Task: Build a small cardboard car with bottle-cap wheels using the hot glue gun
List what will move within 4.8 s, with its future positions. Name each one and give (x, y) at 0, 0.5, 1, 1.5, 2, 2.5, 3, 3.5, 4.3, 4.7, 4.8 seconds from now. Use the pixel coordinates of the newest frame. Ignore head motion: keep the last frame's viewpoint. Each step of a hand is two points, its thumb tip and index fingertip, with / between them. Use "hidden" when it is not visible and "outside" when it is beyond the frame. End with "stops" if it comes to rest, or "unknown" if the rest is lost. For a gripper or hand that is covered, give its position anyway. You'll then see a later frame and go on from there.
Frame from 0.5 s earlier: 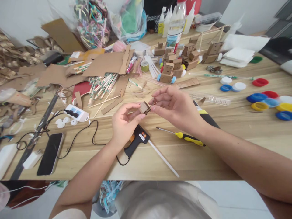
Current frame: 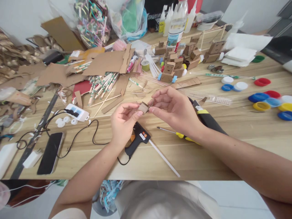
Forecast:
folded cardboard strip: (150, 105) (150, 105) (151, 104) (150, 104) (147, 108) stops
left hand: (147, 109)/(136, 107) (147, 109)/(138, 107) (147, 110)/(138, 107) (147, 111)/(139, 109) (145, 113)/(142, 111) (145, 113)/(145, 113) (145, 115)/(144, 113) (147, 113)/(140, 105) (146, 112)/(141, 105) (144, 112)/(140, 107) (144, 112)/(140, 108)
right hand: (143, 110)/(154, 100) (144, 110)/(154, 99) (146, 109)/(155, 97) (146, 109)/(156, 99) (147, 111)/(145, 107) (147, 110)/(143, 110) (145, 112)/(148, 111) (145, 112)/(151, 106) (147, 111)/(139, 104) stops

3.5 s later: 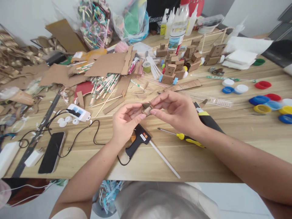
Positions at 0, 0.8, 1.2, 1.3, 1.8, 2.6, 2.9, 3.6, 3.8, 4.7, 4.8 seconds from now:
black hot glue gun: (141, 136) (141, 136) (141, 136) (141, 136) (141, 136) (141, 136) (141, 136) (141, 136) (140, 136) (156, 136) (158, 136)
folded cardboard strip: (148, 109) (148, 109) (148, 111) (148, 111) (147, 112) (148, 111) (148, 112) (137, 102) stops
small cardboard square: (146, 106) (146, 109) (145, 110) (145, 110) (145, 111) (145, 112) (145, 112) hidden hidden hidden hidden
left hand: (149, 114)/(141, 106) (147, 113)/(142, 106) (145, 113)/(141, 108) (145, 113)/(141, 109) (147, 113)/(141, 109) (148, 115)/(144, 108) (151, 116)/(148, 104) (137, 105)/(137, 98) (137, 104)/(135, 98) (132, 107)/(126, 100) (133, 108)/(126, 102)
right hand: (146, 113)/(152, 107) (148, 112)/(140, 105) (148, 112)/(140, 106) (149, 111)/(140, 106) (148, 113)/(145, 108) (151, 111)/(143, 107) (151, 111)/(143, 109) (142, 156)/(135, 149) (138, 158)/(134, 146) (171, 142)/(182, 145) (174, 142)/(183, 143)

